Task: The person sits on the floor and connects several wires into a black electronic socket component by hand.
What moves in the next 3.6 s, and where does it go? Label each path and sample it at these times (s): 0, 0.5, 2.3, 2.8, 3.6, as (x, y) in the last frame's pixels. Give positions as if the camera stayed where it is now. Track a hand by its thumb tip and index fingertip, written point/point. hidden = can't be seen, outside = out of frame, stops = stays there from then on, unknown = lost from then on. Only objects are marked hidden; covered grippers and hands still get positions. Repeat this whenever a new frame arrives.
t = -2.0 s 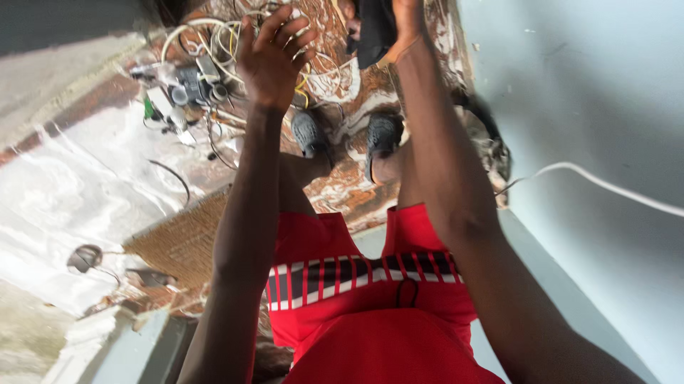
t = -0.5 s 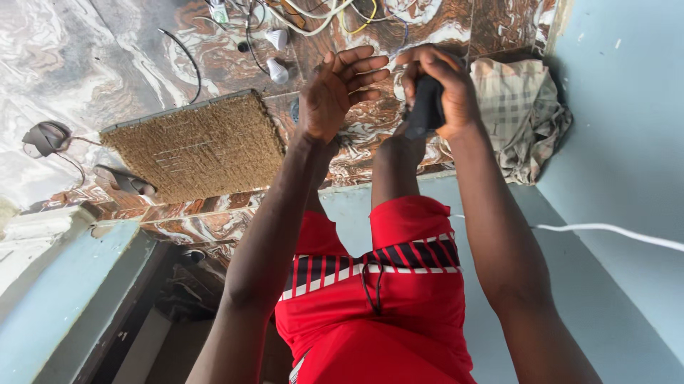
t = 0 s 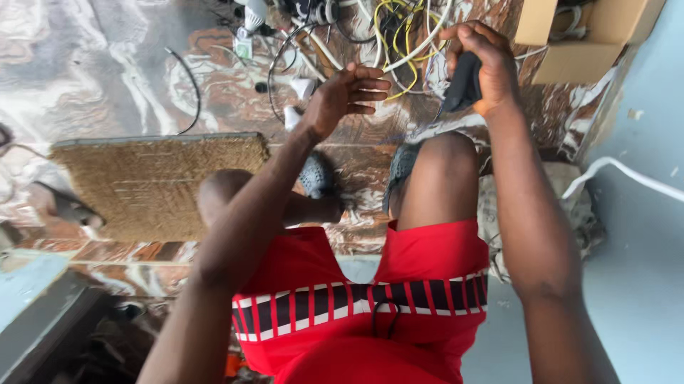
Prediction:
black cloth: (462, 82) (513, 48) outside outside outside
left hand: (350, 59)/(383, 67) outside unknown
right hand: (472, 32)/(457, 36) outside outside unknown

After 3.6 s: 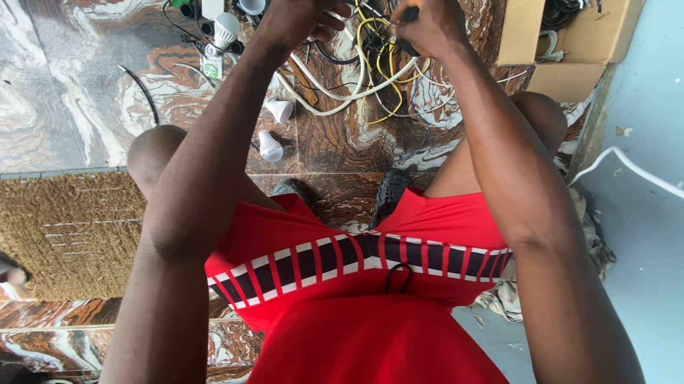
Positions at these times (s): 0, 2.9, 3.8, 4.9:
black cloth: (409, 30) (407, 36) (409, 29) outside
thin black cable: hidden outside (307, 2) (387, 16)
left hand: outside outside outside/(349, 4) (370, 18)/(390, 29)
right hand: (395, 30)/(397, 18) (383, 19)/(385, 13) (395, 14)/(393, 7) outside

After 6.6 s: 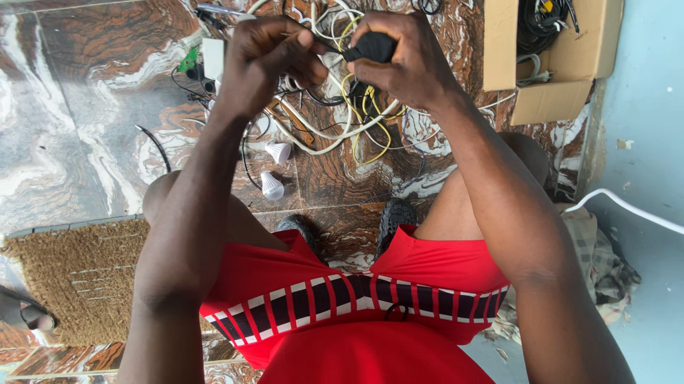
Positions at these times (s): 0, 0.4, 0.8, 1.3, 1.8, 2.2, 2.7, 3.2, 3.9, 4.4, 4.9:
thin black cable: (332, 48) (337, 31) (340, 31) (333, 36) (344, 41) (346, 47) (328, 35) (348, 42) (346, 42) (329, 35) (320, 26)
left hand: (309, 34)/(320, 49) (342, 42)/(342, 40) (347, 42)/(342, 46) (318, 23)/(321, 29) (335, 29)/(337, 32) (338, 35)/(340, 38) (292, 4)/(302, 14) (346, 40)/(357, 35) (329, 28)/(337, 34) (308, 10)/(315, 13) outside/(279, 2)
right hand: (352, 67)/(360, 52) (354, 65)/(356, 43) (350, 57)/(349, 52) (348, 63)/(358, 57) (347, 57)/(358, 50) (349, 59)/(357, 51) (345, 61)/(350, 53) (350, 54)/(354, 41) (348, 58)/(350, 46) (345, 52)/(347, 47) (363, 49)/(356, 39)

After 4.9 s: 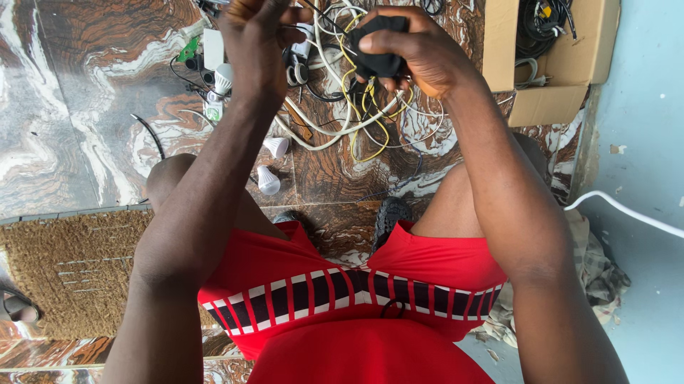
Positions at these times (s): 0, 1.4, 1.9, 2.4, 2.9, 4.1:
black cloth: (378, 48) (410, 49) (393, 30) (390, 33) (399, 41) (403, 46)
thin black cable: (326, 21) (357, 17) (349, 21) (357, 32) (348, 45) (362, 15)
left hand: outside (336, 13)/(344, 13) (338, 27)/(348, 28) (352, 39)/(346, 34) (325, 11)/(330, 20) (327, 25)/(331, 36)
right hand: (368, 46)/(361, 37) (392, 24)/(394, 15) (367, 29)/(372, 26) (369, 30)/(373, 27) (374, 31)/(378, 32) (381, 28)/(389, 22)

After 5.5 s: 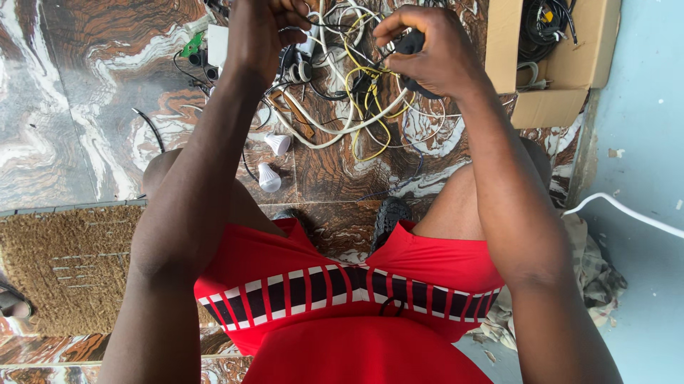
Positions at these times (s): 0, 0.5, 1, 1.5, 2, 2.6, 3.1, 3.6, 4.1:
black cloth: (413, 55) (396, 39) (422, 45) (364, 34) (424, 40) (461, 24) (467, 108) hidden hidden
thin black cable: (344, 35) (364, 31) (378, 32) (344, 60) (381, 49) outside (409, 98) hidden hidden
left hand: outside/(293, 13) (356, 36)/(353, 38) (348, 36)/(345, 39) (353, 45)/(358, 58) (380, 52)/(377, 64) outside (395, 103)/(392, 94) unknown
right hand: (388, 59)/(382, 35) (365, 27)/(377, 17) outside/(427, 1) (363, 27)/(349, 17) (412, 61)/(407, 18) (459, 17)/outside (450, 120)/(453, 94) unknown

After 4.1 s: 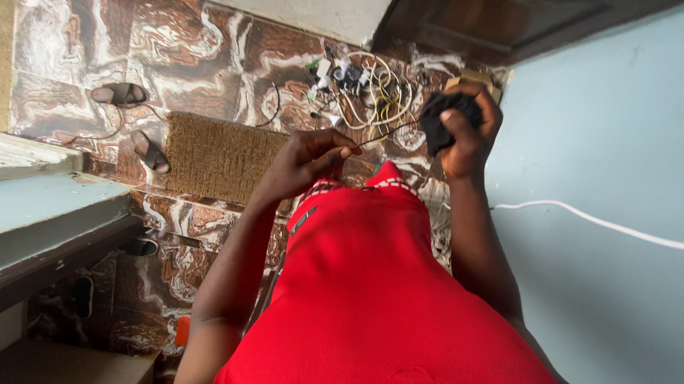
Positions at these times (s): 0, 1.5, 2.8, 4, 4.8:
black cloth: (446, 117) (413, 143) (419, 126) (426, 119) (435, 121)
thin black cable: (385, 134) (399, 142) (403, 144) (410, 146) (418, 148)
left hand: (349, 150)/(356, 154) (402, 152)/(402, 124) (405, 152)/(394, 148) (412, 143)/(411, 142) (412, 145)/(414, 149)
right hand: (446, 115)/(448, 96) (419, 142)/(415, 129) (412, 125)/(412, 117) (418, 118)/(419, 114) (428, 116)/(429, 111)

